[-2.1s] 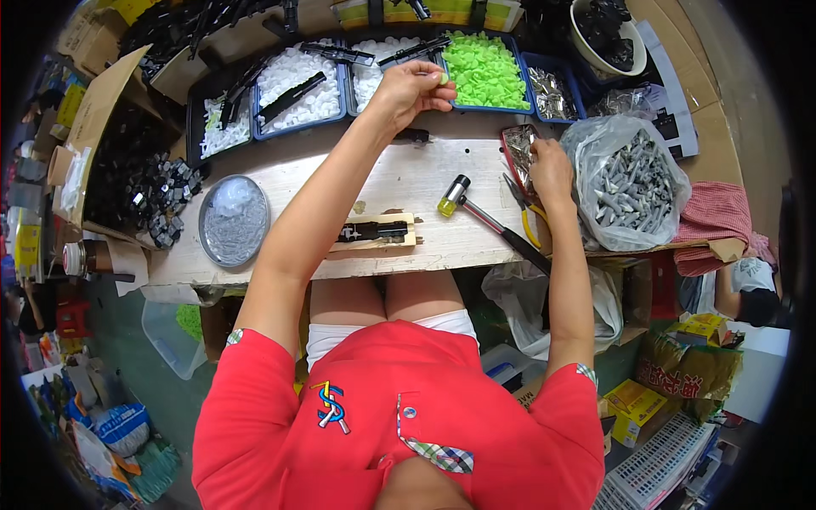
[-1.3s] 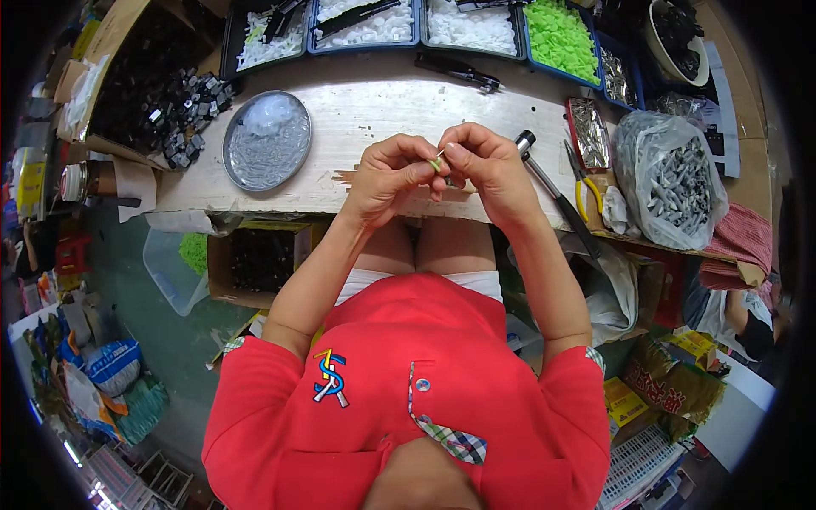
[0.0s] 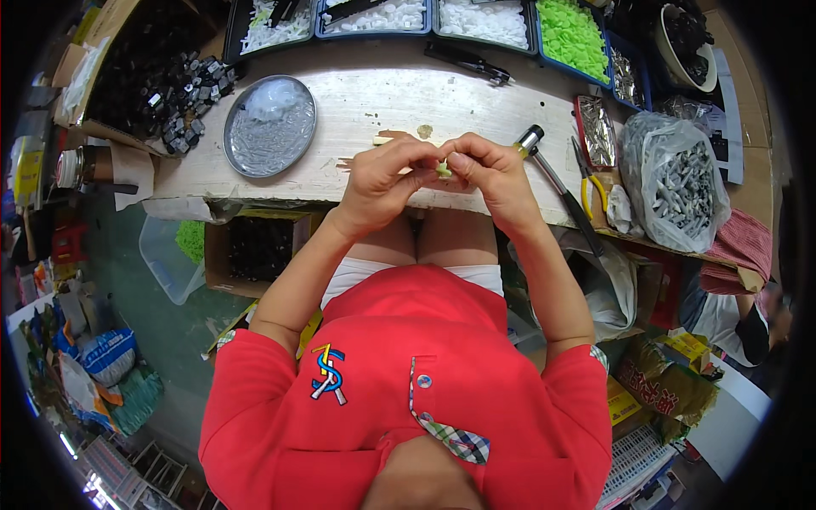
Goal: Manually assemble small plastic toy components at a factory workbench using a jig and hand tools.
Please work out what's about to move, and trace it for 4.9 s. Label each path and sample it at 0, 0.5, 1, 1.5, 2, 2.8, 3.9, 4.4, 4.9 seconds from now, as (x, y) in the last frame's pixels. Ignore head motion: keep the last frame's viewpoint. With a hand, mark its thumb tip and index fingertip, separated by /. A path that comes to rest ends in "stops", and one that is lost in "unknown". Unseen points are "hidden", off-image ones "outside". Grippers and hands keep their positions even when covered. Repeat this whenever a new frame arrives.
small green plastic piece: (442, 167) (430, 159) stops
gray plastic lever: hidden hidden hidden hidden hidden (687, 186) (416, 149) (406, 146) (464, 153)
small whitish plastic clip: hidden hidden hidden hidden hidden (265, 15) (326, 122) (391, 135) (422, 139)
left hand: (431, 173)/(438, 153) (420, 168)/(422, 149) (416, 167)/(415, 161) (422, 164)/(422, 154) (430, 166)/(431, 158) (267, 15)/(266, 16) (309, 120)/(312, 114) (378, 130)/(381, 126) (413, 156)/(414, 134)
right hand: (452, 157)/(439, 158) (443, 169)/(443, 162) (441, 164)/(442, 162) (473, 151)/(470, 145) (688, 193)/(695, 187) (684, 188)/(685, 183) (438, 159)/(439, 142) (429, 157)/(424, 145) (483, 166)/(487, 155)

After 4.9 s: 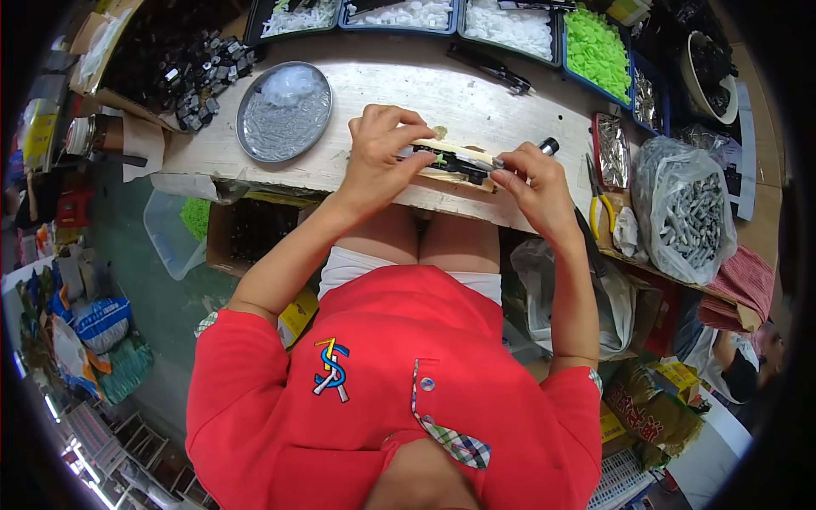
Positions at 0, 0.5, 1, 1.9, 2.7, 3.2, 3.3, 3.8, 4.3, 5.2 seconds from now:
yellow-tipped mallet: (580, 217) (580, 217) (580, 217) (580, 217) (580, 217) (580, 217) (580, 217) (555, 181) (504, 190) (464, 170)
black toy cover shell: hidden hidden hidden outside (494, 158) (404, 153) (399, 151) (432, 170) stops
gray plastic lever: (477, 159) (459, 161) (459, 162) (460, 162) (460, 162) hidden hidden hidden hidden hidden
left hand: (426, 157)/(429, 135) (435, 166)/(439, 145) (435, 165)/(436, 164) (432, 172)/(443, 165) (486, 189)/(493, 171) (390, 178)/(387, 151) (389, 164)/(384, 127) (400, 163)/(430, 143) (395, 160)/(441, 161) (402, 152)/(439, 104)
right hand: (495, 174)/(500, 164) (481, 174)/(483, 163) (486, 177)/(480, 165) (501, 3)/outside (485, 172)/(512, 137) (440, 164)/(425, 137) (437, 164)/(419, 139) (544, 177)/(561, 151) (516, 200)/(515, 180) (482, 178)/(481, 167)

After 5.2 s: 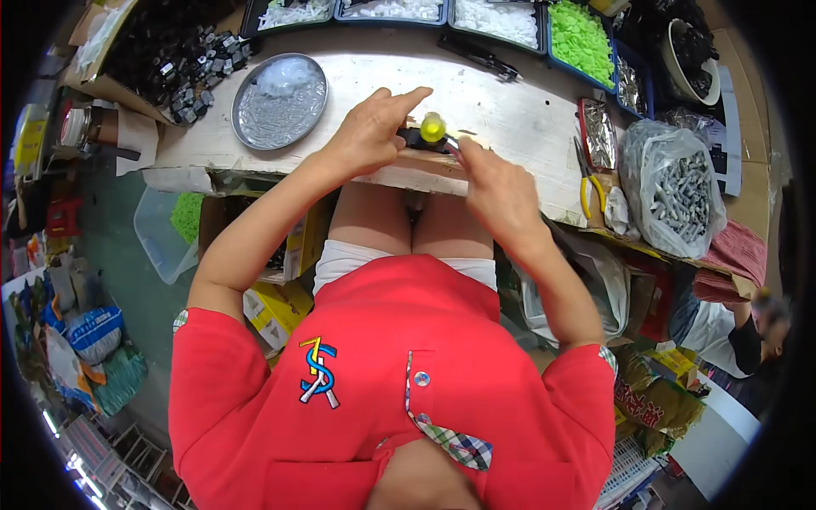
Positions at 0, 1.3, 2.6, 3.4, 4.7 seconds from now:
yellow-tipped mallet: (456, 147) (538, 135) (553, 167) stops
black toy body shell: (421, 140) (467, 85) (468, 63) stops
black toy cover shell: (418, 136) (467, 78) (469, 58) stops
black toy body shell: outside outside (440, 141) (428, 139) (444, 133)
small black and silver block: hidden hidden (208, 114) (397, 135) (395, 137)
left hand: (394, 137)/(428, 89) (445, 90)/(458, 82) (221, 113)/(210, 105) (392, 128)/(384, 128) (385, 11)/(381, 0)
right hand: (474, 156)/(471, 146) (541, 119)/(543, 104) (407, 162)/(396, 130) (428, 130)/(422, 119) (606, 133)/(603, 131)

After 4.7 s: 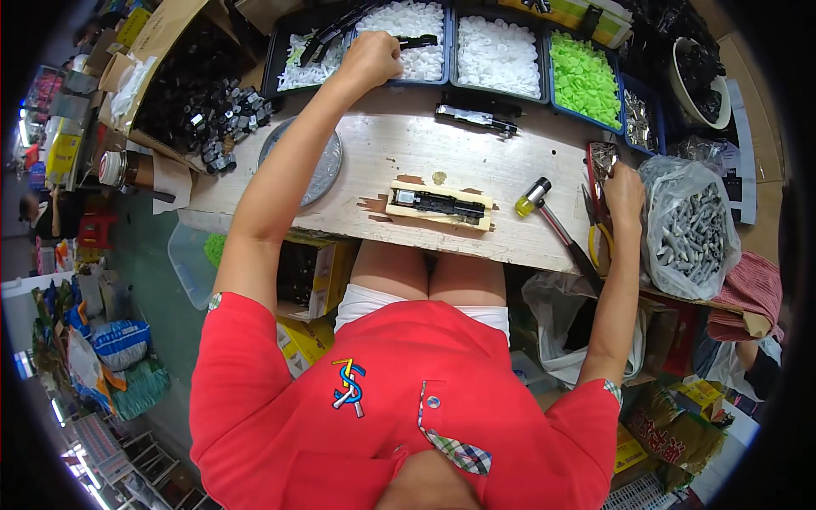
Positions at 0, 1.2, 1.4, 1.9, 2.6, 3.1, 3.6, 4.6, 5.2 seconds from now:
small white plastic piece: hidden (412, 42) (451, 157) (443, 197) (434, 196) (419, 188) (429, 176) hidden hidden
thin metal pin: hidden hidden (513, 171) (451, 188) (440, 189) (426, 183) hidden hidden hidden
left hand: (397, 68)/(393, 57) (412, 49)/(417, 40) (445, 157)/(454, 147) (441, 202)/(447, 178) (432, 202)/(436, 175) (415, 196)/(421, 176) (420, 185)/(425, 172) (420, 204)/(409, 187) (489, 73)/(490, 61)
right hand: (619, 176)/(617, 175) (611, 162)/(610, 159) (523, 170)/(518, 168) (457, 184)/(456, 185) (448, 184)/(449, 184) (434, 190)/(434, 184) (444, 186)/(446, 184) (595, 159)/(592, 152) (616, 173)/(614, 172)

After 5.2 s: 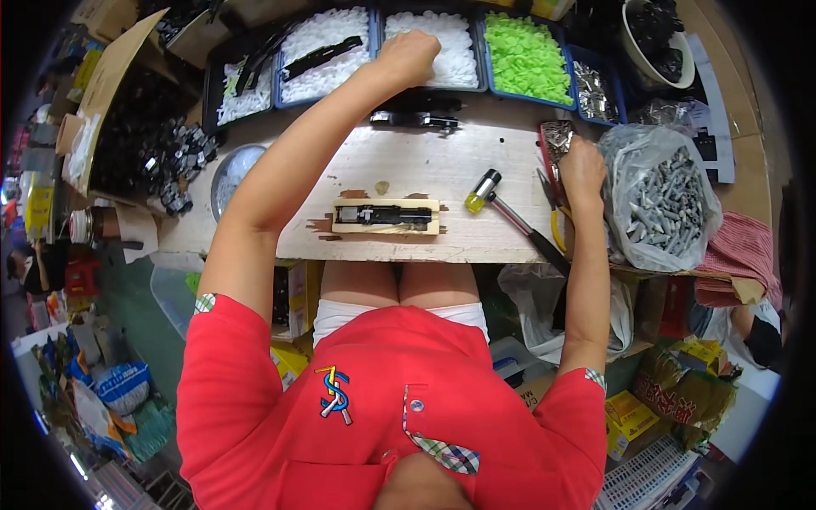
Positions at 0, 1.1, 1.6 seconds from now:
small white plastic piece: hidden (437, 37) (421, 157)
left hand: (428, 68)/(428, 56) (437, 41)/(437, 34) (414, 153)/(425, 149)
right hand: (578, 152)/(576, 150) (573, 143)/(572, 137) (438, 168)/(429, 157)

